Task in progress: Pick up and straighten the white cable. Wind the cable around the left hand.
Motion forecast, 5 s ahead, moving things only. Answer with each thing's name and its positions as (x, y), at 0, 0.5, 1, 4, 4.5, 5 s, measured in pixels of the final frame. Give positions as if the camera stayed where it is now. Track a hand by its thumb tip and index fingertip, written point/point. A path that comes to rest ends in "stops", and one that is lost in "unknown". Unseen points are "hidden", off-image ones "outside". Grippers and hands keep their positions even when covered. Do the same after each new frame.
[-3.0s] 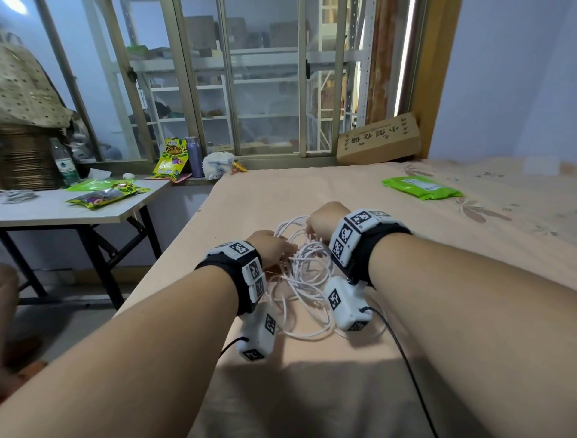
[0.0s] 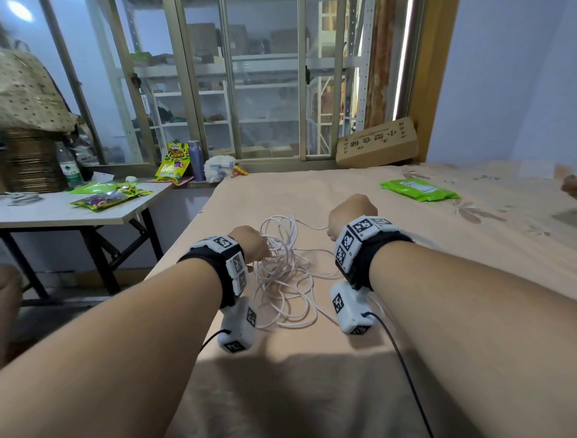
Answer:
long white cable: (284, 266) (283, 265) (284, 267) (289, 252) (284, 261) (280, 267)
left hand: (262, 252)/(266, 245) (265, 218)/(267, 222) (268, 237)/(273, 230) (260, 176)/(265, 180) (239, 163)/(249, 170) (247, 205)/(226, 187)

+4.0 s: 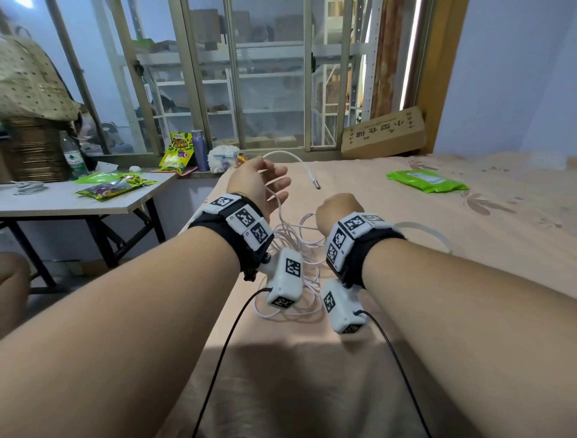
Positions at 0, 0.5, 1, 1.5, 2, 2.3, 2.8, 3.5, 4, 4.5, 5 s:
long white cable: (296, 242) (290, 250) (286, 257) (286, 255) (283, 247) (295, 265) (296, 269) (293, 270) (285, 265) (284, 262) (297, 268)
left hand: (266, 163)/(272, 167) (245, 150)/(255, 158) (253, 194)/(232, 176) (267, 223)/(263, 230) (259, 172)/(258, 180) (259, 151)/(270, 153) (256, 136)/(275, 144) (264, 156)/(262, 150) (272, 172)/(266, 218) (276, 171)/(262, 211) (258, 148)/(285, 153)
right hand: (324, 208)/(323, 206) (266, 209)/(268, 219) (278, 198)/(283, 204) (311, 179)/(305, 179) (279, 203)/(268, 189) (276, 214)/(269, 222) (272, 217)/(266, 227) (260, 232)/(265, 239) (276, 214)/(270, 222) (271, 189)/(278, 199) (274, 210)/(272, 225)

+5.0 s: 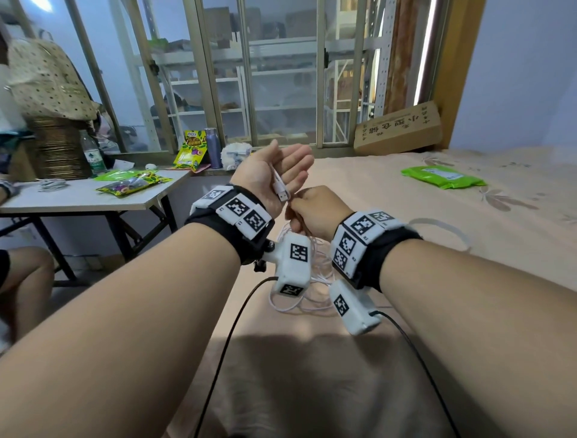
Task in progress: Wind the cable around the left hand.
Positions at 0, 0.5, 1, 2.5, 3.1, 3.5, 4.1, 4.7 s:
long white cable: (316, 262) (316, 266) (304, 261) (304, 258) stops
left hand: (277, 144)/(304, 148) (289, 148)/(299, 154) (311, 156)/(305, 207) (263, 153)/(252, 166) (274, 153)/(268, 163) (259, 153)/(262, 161) (275, 192)/(279, 204) (292, 227)/(285, 243)
right hand: (292, 205)/(291, 219) (295, 231)/(302, 238) (304, 208)/(299, 217) (316, 231)/(310, 233) (281, 216)/(279, 194) (304, 211)/(292, 198) (287, 183)/(290, 204) (311, 204)/(317, 202)

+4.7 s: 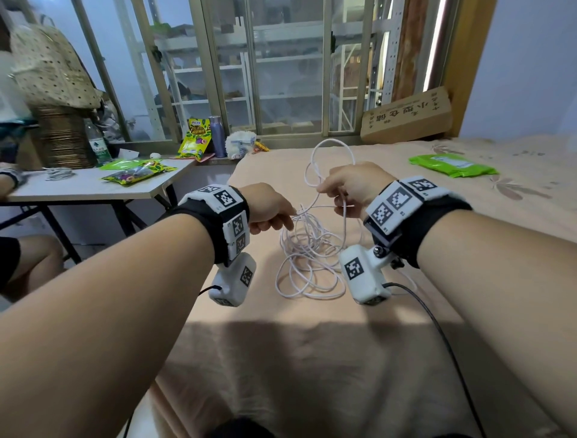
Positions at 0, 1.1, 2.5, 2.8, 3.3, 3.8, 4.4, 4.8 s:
long white cable: (311, 242) (311, 241) (322, 250) (315, 251) (311, 247) (316, 247) (324, 257) (315, 255)
left hand: (297, 214)/(291, 230) (281, 129)/(275, 149) (303, 106)/(307, 116) (281, 110)/(294, 122) (310, 131)/(305, 200) (315, 134)/(297, 179) (293, 94)/(302, 97) (253, 116)/(262, 119)
right hand: (317, 190)/(324, 188) (310, 193)/(303, 191) (306, 178)/(298, 188) (284, 194)/(292, 210) (302, 180)/(304, 190) (288, 153)/(313, 179) (293, 190)/(296, 203) (304, 189)/(323, 216)

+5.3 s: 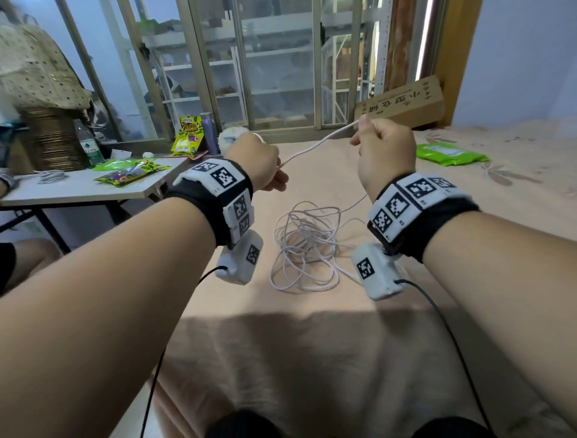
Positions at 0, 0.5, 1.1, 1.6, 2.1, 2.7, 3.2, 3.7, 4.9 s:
long white cable: (309, 237) (313, 242) (306, 246) (309, 242) (314, 244) (316, 246) (313, 246) (313, 247) (311, 258)
left hand: (269, 155)/(278, 168) (308, 117)/(296, 140) (270, 112)/(280, 143) (293, 123)/(292, 175) (294, 92)/(286, 122) (259, 108)/(278, 117) (267, 108)/(285, 122) (253, 108)/(273, 119) (238, 120)/(253, 130)
right hand: (365, 113)/(351, 141) (332, 152)/(328, 182) (278, 190)/(284, 203) (288, 153)/(311, 155) (297, 144)/(301, 177) (282, 176)/(287, 199) (301, 171)/(294, 174) (291, 195)/(284, 203) (301, 185)/(301, 199)

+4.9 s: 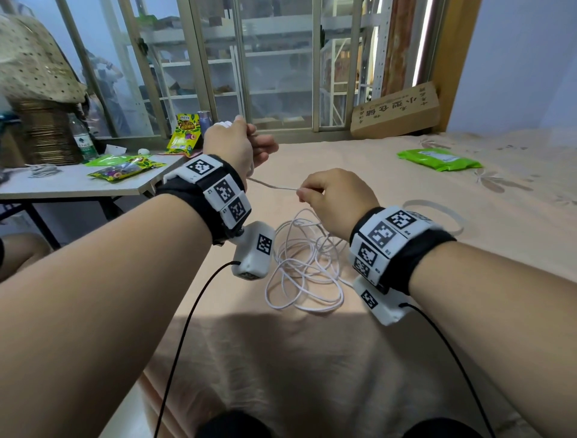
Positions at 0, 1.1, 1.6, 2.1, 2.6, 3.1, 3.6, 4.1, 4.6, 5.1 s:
long white cable: (307, 259) (307, 261) (308, 257) (305, 254) (303, 254) (311, 267) (313, 271) (316, 273) (314, 266) (309, 278)
left hand: (237, 119)/(252, 130) (298, 167)/(286, 192) (299, 179)/(268, 183) (308, 152)/(281, 163) (318, 133)/(289, 146) (259, 123)/(243, 136) (246, 135)/(232, 145) (304, 165)/(281, 217) (294, 113)/(292, 144) (268, 83)/(281, 100)
right hand: (299, 187)/(298, 200) (289, 175)/(308, 193) (326, 197)/(313, 185) (324, 187)/(317, 191) (302, 203)/(300, 178) (291, 171)/(289, 194) (327, 180)/(315, 181) (340, 176)/(332, 183) (331, 168)/(310, 148) (284, 197)/(284, 192)

